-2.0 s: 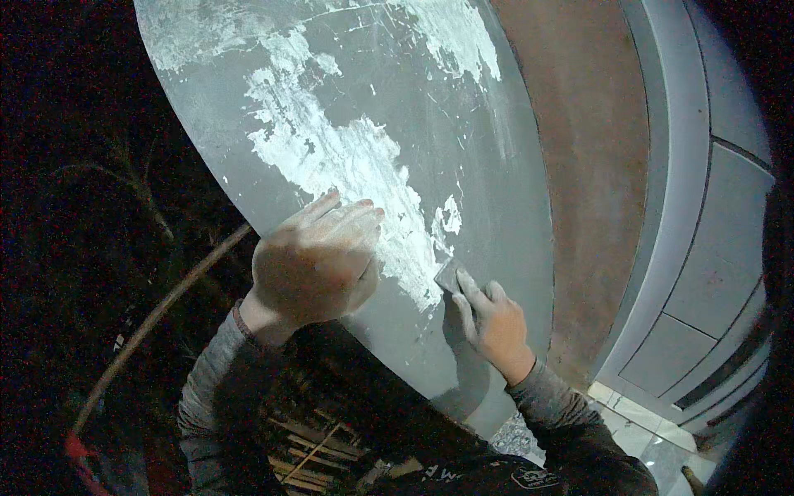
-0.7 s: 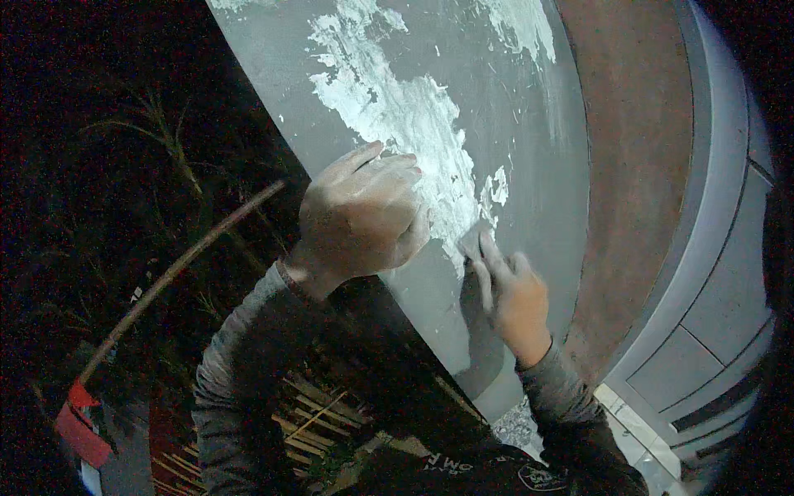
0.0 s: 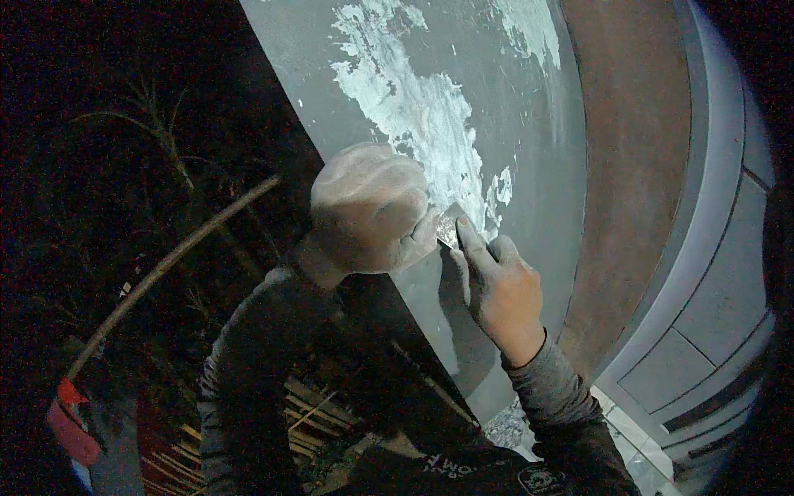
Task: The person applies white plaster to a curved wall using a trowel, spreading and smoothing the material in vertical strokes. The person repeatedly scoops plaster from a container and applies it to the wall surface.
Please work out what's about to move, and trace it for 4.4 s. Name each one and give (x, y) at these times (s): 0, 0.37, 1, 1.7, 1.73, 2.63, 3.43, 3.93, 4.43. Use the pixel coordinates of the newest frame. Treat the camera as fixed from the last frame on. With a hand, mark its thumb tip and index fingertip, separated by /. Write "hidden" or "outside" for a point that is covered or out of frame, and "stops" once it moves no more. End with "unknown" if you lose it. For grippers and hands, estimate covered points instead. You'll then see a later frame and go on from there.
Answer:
small metal putty knife: (450, 228) (445, 208) (427, 208) (413, 203) (410, 197) (363, 122) (346, 94) (365, 116) (344, 56)
left hand: (435, 209)/(426, 194) (408, 189)/(380, 122) unknown
right hand: (467, 274)/(466, 240) (467, 249)/(465, 210) (449, 229)/(439, 186) (440, 217)/(424, 167) (442, 215)/(424, 164) (410, 166)/(392, 117) (389, 122)/(371, 87) (414, 151)/(395, 118) (369, 73)/(369, 46)

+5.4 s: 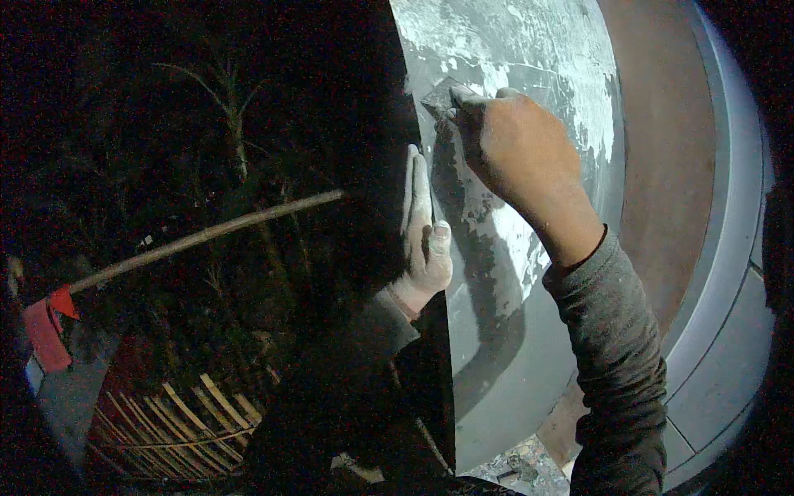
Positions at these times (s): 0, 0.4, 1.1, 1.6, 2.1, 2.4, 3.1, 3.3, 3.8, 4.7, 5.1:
small metal putty knife: (439, 102) (434, 66) (479, 185) (553, 457) (547, 434) (529, 410) (533, 323) (523, 243) (458, 90) (444, 86) (439, 76)
left hand: (441, 218)/(413, 158) (449, 216)/(424, 157) (453, 198)/(433, 141) (307, 292)/(330, 232) (355, 273)/(351, 267) (365, 288)/(359, 286) (473, 296)/(466, 290) (501, 273)/(489, 251) (467, 202)/(424, 156) stops
right hand: (481, 130)/(487, 127) (473, 88)/(474, 90) (510, 221)/(496, 181) (549, 454)/(553, 448) (545, 439)/(548, 433) (526, 416)/(531, 408) (545, 346)/(540, 328) (543, 263)/(533, 234) (489, 104)/(473, 83) (486, 94)/(485, 88) (482, 82)/(488, 80)

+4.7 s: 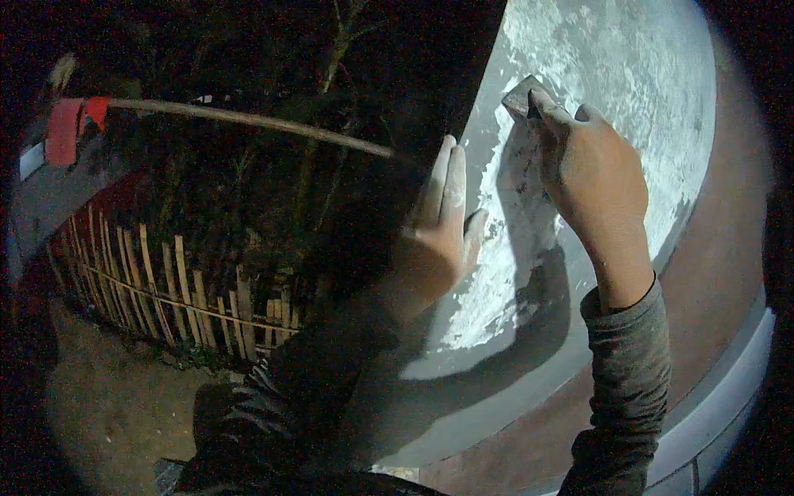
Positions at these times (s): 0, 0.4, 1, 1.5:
small metal putty knife: (521, 98) (519, 85) (550, 212) (492, 419)
right hand: (556, 129)/(560, 125) (558, 114)/(566, 118) (564, 238)/(566, 207) (490, 430)/(492, 421)

